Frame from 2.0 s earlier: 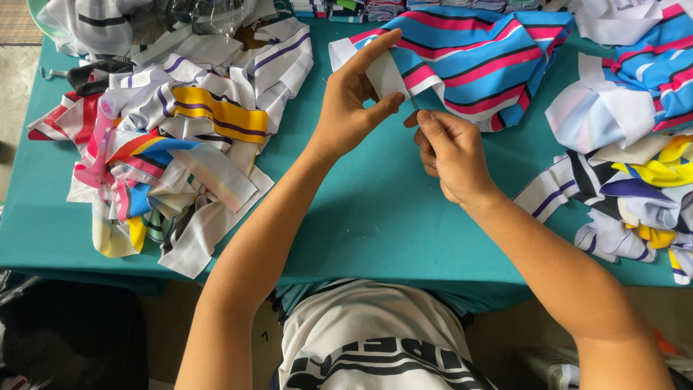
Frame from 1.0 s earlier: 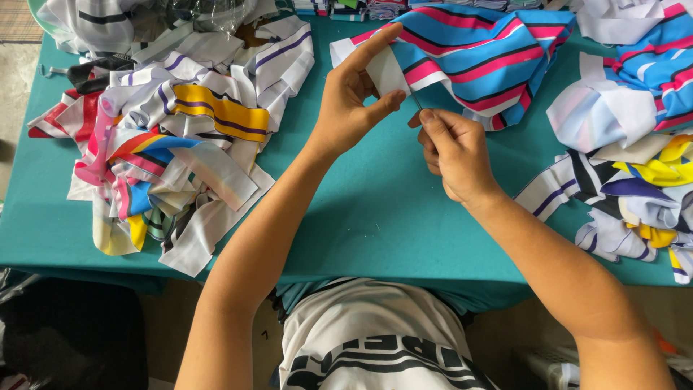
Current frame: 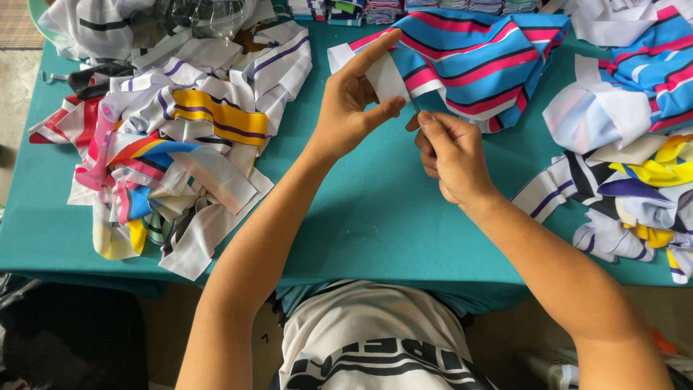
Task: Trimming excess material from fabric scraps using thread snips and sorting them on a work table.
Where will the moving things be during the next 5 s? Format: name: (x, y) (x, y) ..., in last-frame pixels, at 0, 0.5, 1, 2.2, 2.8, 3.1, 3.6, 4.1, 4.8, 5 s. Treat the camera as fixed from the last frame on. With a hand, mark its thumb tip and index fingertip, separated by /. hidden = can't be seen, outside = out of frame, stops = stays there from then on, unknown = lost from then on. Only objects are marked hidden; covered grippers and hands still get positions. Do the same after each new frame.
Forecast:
left hand: (408, 100)/(397, 37) (409, 104)/(402, 38) (411, 106)/(406, 40) (410, 107)/(406, 40) (414, 110)/(411, 41) (414, 112)/(412, 44) (419, 116)/(416, 47) (422, 120)/(420, 52) (425, 124)/(421, 54) (420, 123)/(418, 49)
right hand: (422, 116)/(410, 134) (424, 114)/(408, 132) (424, 114)/(412, 133) (425, 114)/(414, 135) (427, 114)/(415, 134) (427, 114)/(417, 134) (428, 113)/(422, 135) (428, 109)/(434, 144) stops

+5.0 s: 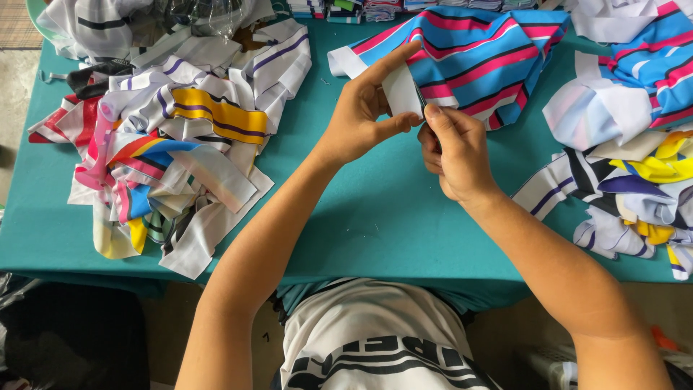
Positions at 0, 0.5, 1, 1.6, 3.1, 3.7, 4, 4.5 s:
blue and pink striped fabric with white edge: (466, 63) (463, 63) (452, 66) (454, 74) (467, 64) stops
thread snips: (423, 106) (435, 130) (498, 88) (457, 97) (425, 116) (426, 110) stops
left hand: (420, 120)/(418, 45) (408, 116)/(403, 48) (366, 89)/(381, 62) (385, 100)/(401, 83) (411, 96)/(408, 50) (417, 105)/(416, 54) stops
right hand: (429, 107)/(433, 141) (414, 148)/(448, 148) (485, 85)/(487, 80) (448, 106)/(458, 95) (428, 106)/(434, 132) stops

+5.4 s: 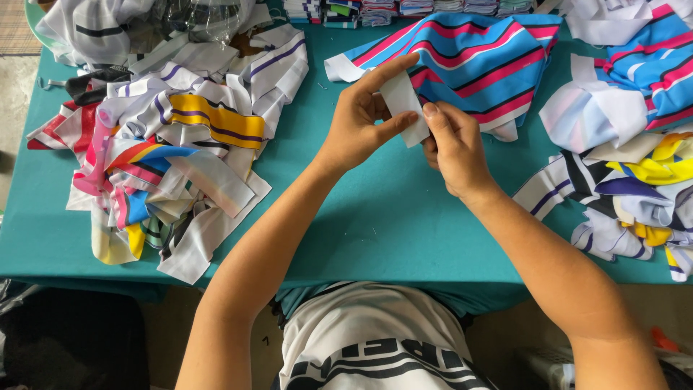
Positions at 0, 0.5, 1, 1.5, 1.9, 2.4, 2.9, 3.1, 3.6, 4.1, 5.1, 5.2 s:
blue and pink striped fabric with white edge: (466, 69) (466, 69) (468, 70) (467, 69) (469, 69) (469, 70) (454, 68) (445, 76) (460, 67) (459, 92) (462, 87) (463, 87)
thread snips: (424, 110) (424, 108) (427, 107) (428, 108) (428, 108) (429, 109) (485, 85) (505, 77) (574, 48) (555, 50) (418, 120) (418, 119)
left hand: (419, 116)/(417, 59) (423, 120)/(421, 60) (426, 122)/(423, 62) (426, 125)/(422, 62) (428, 129)/(427, 65) (429, 136)/(429, 67) (415, 124)/(411, 59) (387, 83)/(399, 80) (368, 73)/(363, 33) (382, 84)/(395, 60) (397, 107)/(391, 45) (400, 109)/(389, 45)
right hand: (428, 107)/(430, 136) (428, 106)/(429, 135) (430, 106)/(431, 133) (431, 106)/(434, 136) (433, 103)/(430, 130) (435, 102)/(431, 131) (463, 89)/(452, 112) (466, 85)/(498, 80) (563, 43)/(564, 52) (539, 46)/(553, 33) (425, 110)/(418, 141) (425, 110)/(417, 141)

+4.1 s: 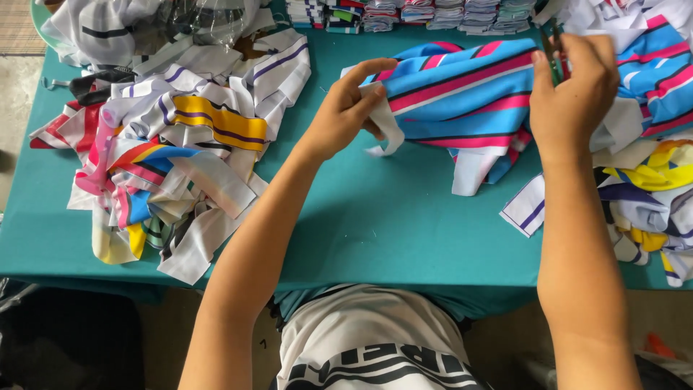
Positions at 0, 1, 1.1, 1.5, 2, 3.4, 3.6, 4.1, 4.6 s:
thread snips: (554, 58) (420, 125) (420, 124) (417, 117) (418, 116) (420, 111) stops
left hand: (385, 89)/(398, 66) (400, 111)/(394, 51) (402, 113)/(393, 51) (413, 114)/(400, 51) (412, 116)/(401, 46) (419, 119)/(405, 49) (421, 123)/(411, 52) stops
right hand: (538, 54)/(552, 42) (427, 115)/(419, 145) (427, 115)/(419, 145) (423, 113)/(418, 146) (426, 111)/(419, 143) (427, 108)/(424, 139) stops

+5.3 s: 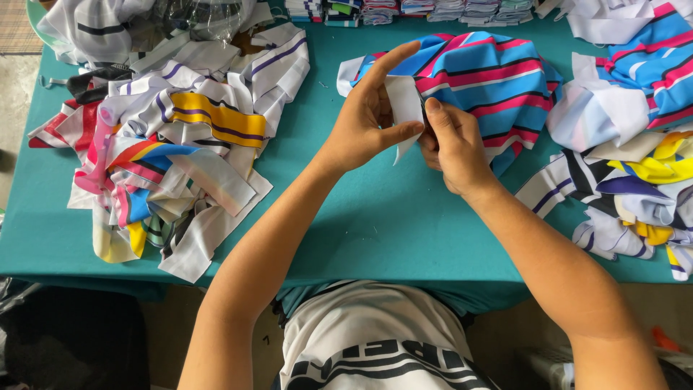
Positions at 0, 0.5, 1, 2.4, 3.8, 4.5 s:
blue and pink striped fabric with white edge: (473, 88) (475, 87) (473, 87) (446, 92) (465, 77) (469, 79)
thread snips: (424, 109) (424, 107) (424, 115) (475, 71) (406, 119) (410, 108)
left hand: (426, 127)/(417, 47) (426, 127)/(417, 47) (423, 126)/(412, 48) (385, 80)/(399, 66) (389, 96)/(386, 49) (394, 93)/(391, 53)
right hand: (431, 102)/(428, 134) (429, 101)/(430, 135) (429, 104)/(431, 138) (456, 68)/(467, 53) (415, 108)/(399, 133) (423, 105)/(403, 126)

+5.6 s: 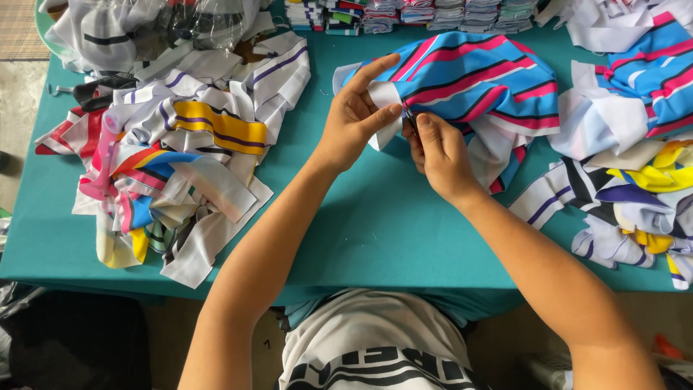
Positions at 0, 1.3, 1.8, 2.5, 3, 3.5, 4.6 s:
thread snips: (412, 118) (410, 118) (409, 116) (410, 118) (411, 115) (413, 113) (542, 78)
left hand: (400, 106)/(397, 58) (399, 108)/(396, 58) (400, 107)/(397, 58) (405, 112)/(400, 59) (408, 115)/(402, 59) (413, 121)/(408, 64) (385, 98)/(394, 71)
right hand: (423, 114)/(407, 139) (418, 115)/(409, 140) (420, 115)/(409, 140) (418, 113)/(414, 143) (419, 112)/(415, 140) (422, 110)/(420, 139) (521, 76)/(537, 58)

